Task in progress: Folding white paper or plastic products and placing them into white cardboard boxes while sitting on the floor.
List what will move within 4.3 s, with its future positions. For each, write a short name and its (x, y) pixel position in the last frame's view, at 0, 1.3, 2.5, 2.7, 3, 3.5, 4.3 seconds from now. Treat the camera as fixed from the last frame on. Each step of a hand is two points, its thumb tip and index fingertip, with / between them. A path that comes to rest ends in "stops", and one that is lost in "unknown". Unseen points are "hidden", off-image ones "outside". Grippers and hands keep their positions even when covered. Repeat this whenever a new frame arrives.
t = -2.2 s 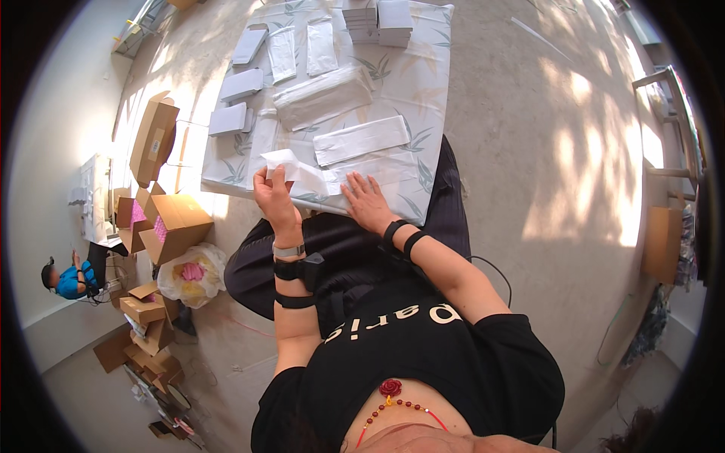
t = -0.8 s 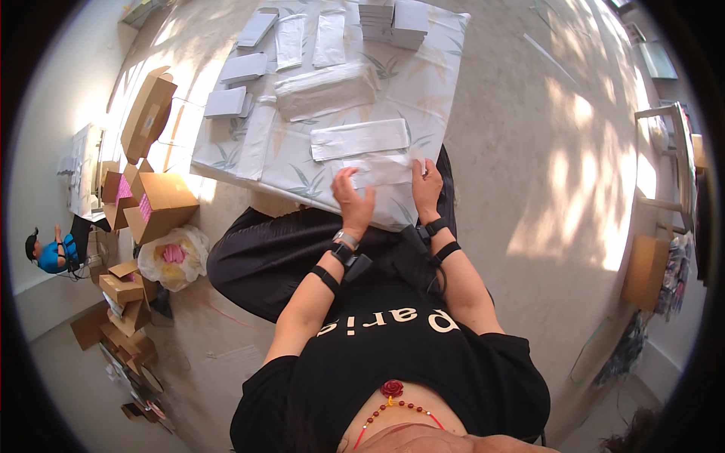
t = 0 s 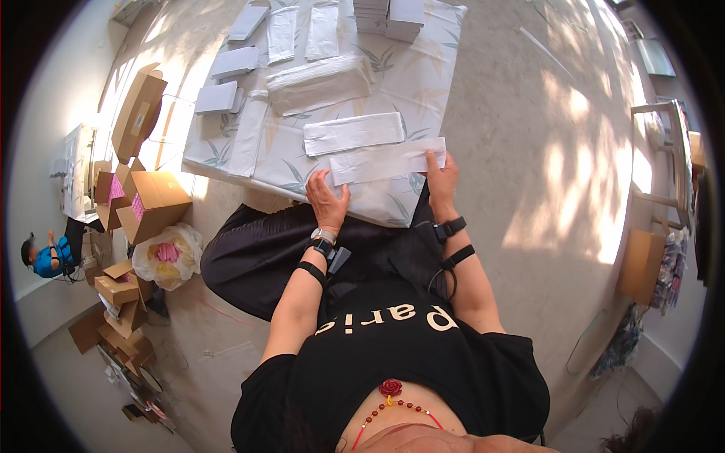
left hand: (344, 186)/(326, 170) (343, 187)/(334, 168) (348, 191)/(345, 168) (346, 191)/(342, 168) (345, 191)/(336, 167) (347, 190)/(340, 169) (321, 175)/(316, 174)
right hand: (429, 150)/(425, 151) (441, 158)/(439, 163) (433, 161)/(433, 164) (433, 162)/(432, 165) (433, 164)/(438, 165) (388, 178)/(383, 165) (373, 187)/(367, 172)

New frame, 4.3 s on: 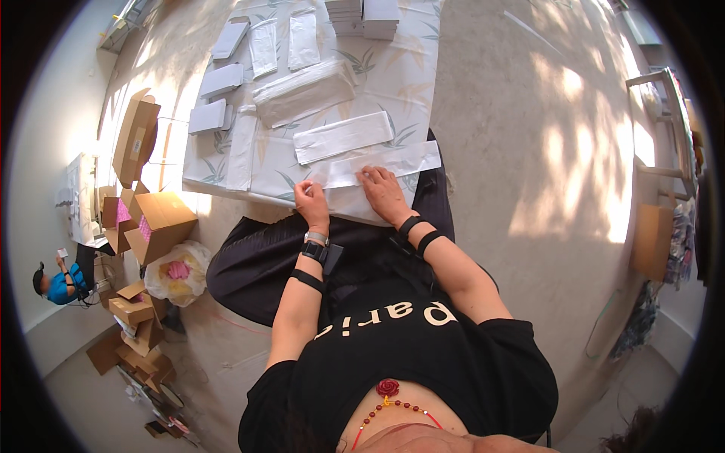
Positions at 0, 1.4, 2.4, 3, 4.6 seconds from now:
right hand: (369, 188)/(361, 174) (354, 176)/(359, 172) (359, 158)/(357, 155) (363, 159)/(357, 153) (358, 157)/(352, 151)

